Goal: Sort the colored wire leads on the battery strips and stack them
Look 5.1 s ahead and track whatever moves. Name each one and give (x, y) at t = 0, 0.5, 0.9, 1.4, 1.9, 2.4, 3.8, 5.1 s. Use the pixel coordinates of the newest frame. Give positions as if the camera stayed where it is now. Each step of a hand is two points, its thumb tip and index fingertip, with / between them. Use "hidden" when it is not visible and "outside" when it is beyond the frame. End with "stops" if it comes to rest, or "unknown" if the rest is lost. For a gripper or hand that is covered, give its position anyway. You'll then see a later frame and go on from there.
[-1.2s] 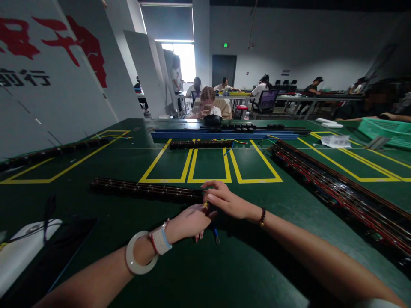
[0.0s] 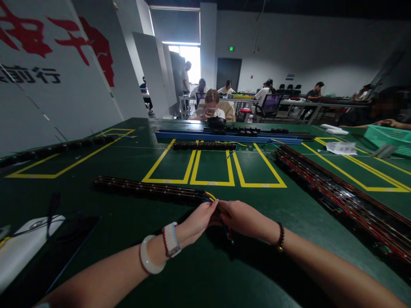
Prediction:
left hand: (220, 203)/(226, 208) (216, 200)/(219, 209) (216, 201)/(219, 209) (216, 200)/(220, 208) (217, 201)/(222, 211) (219, 204)/(222, 209) (219, 203)/(221, 211) (213, 210)/(209, 228)
right hand: (221, 214)/(218, 213) (229, 187)/(231, 189) (226, 187)/(228, 190) (228, 204)/(223, 196) (226, 221)/(220, 222) (222, 198)/(218, 195) (222, 193)/(222, 193) (223, 193)/(224, 195)

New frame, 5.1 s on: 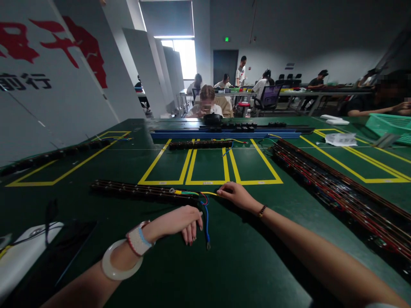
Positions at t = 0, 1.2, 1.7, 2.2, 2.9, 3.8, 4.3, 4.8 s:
bundle of colored wire leads: (205, 202) (219, 210) (217, 212) (219, 212) (219, 211) (217, 206) (217, 208) (211, 196)
left hand: (207, 211)/(203, 228) (217, 200)/(220, 199) (219, 200)/(225, 200) (221, 202)/(225, 206) (222, 202)/(226, 207) (218, 199)/(223, 205) (218, 197)/(221, 203) (218, 202)/(222, 203)
right hand: (218, 193)/(219, 194) (217, 207)/(218, 205) (222, 209)/(219, 203) (223, 211)/(224, 212) (231, 217)/(237, 223) (229, 183)/(232, 183) (228, 219)/(219, 216) (200, 177)/(199, 177)

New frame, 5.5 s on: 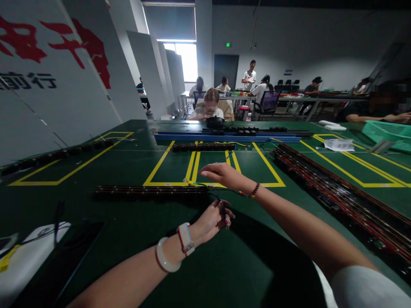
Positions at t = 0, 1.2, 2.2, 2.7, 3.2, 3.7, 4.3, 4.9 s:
bundle of colored wire leads: (218, 198) (216, 200) (222, 202) (222, 206) (221, 208) (222, 208) stops
left hand: (223, 202)/(228, 205) (221, 210)/(218, 219) (222, 195)/(229, 203) (224, 200)/(228, 200) stops
right hand: (202, 177)/(199, 177) (228, 193)/(227, 195) (228, 195)/(228, 198) (224, 205)/(224, 202) (225, 205)/(225, 206) (227, 210)/(226, 207) (229, 214)/(236, 219) (232, 199)/(239, 207)

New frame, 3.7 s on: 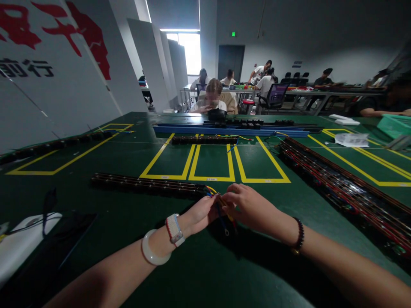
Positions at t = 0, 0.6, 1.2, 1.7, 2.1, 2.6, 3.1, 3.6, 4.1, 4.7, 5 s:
bundle of colored wire leads: (220, 204) (222, 202) (221, 201) (217, 201) (219, 203) (217, 196) (211, 194) (215, 194) stops
left hand: (221, 197)/(225, 198) (222, 195)/(228, 199) (222, 195)/(228, 197) (220, 195)/(222, 199) (220, 194)/(224, 197) (218, 192)/(225, 194) (220, 198)/(224, 198) (221, 197)/(225, 199) (219, 194)/(223, 202) (220, 198)/(219, 211) (221, 197)/(226, 200)
right hand: (225, 206)/(225, 203) (227, 210)/(235, 216) (231, 194)/(239, 203) (234, 179)/(235, 180) (234, 199)/(227, 190) (231, 194)/(225, 191) (188, 174)/(187, 174) (201, 167)/(200, 170) (224, 187)/(224, 190) (225, 187)/(224, 188) (224, 189)/(229, 194)

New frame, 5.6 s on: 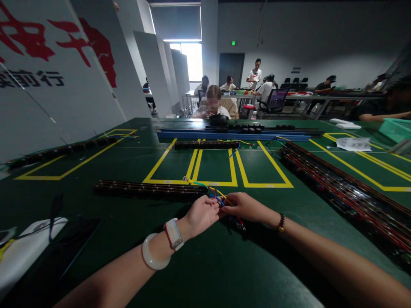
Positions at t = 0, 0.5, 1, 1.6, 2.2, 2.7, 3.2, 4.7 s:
bundle of colored wire leads: (223, 203) (225, 205) (227, 207) (224, 207) (227, 210) (222, 208) (224, 210) (218, 205)
left hand: (216, 200)/(225, 197) (216, 191)/(225, 195) (220, 198)/(224, 197) (224, 200)/(229, 201) (224, 200)/(229, 202) (221, 199)/(225, 207) stops
right hand: (222, 210)/(227, 210) (222, 206)/(222, 211) (222, 207)/(218, 209) (224, 205)/(228, 212) (226, 207)/(232, 213) (233, 186)/(238, 188) (234, 191)/(237, 191) (180, 188)/(184, 188)

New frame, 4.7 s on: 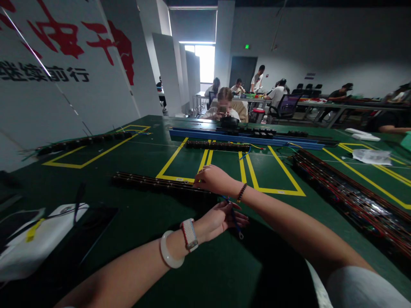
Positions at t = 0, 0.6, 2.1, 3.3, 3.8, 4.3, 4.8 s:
right hand: (195, 186)/(197, 186) (238, 196)/(238, 199) (239, 196)/(239, 199) (237, 212)/(233, 208) (235, 221)/(242, 221) (248, 210)/(256, 216) (248, 191)/(252, 194)

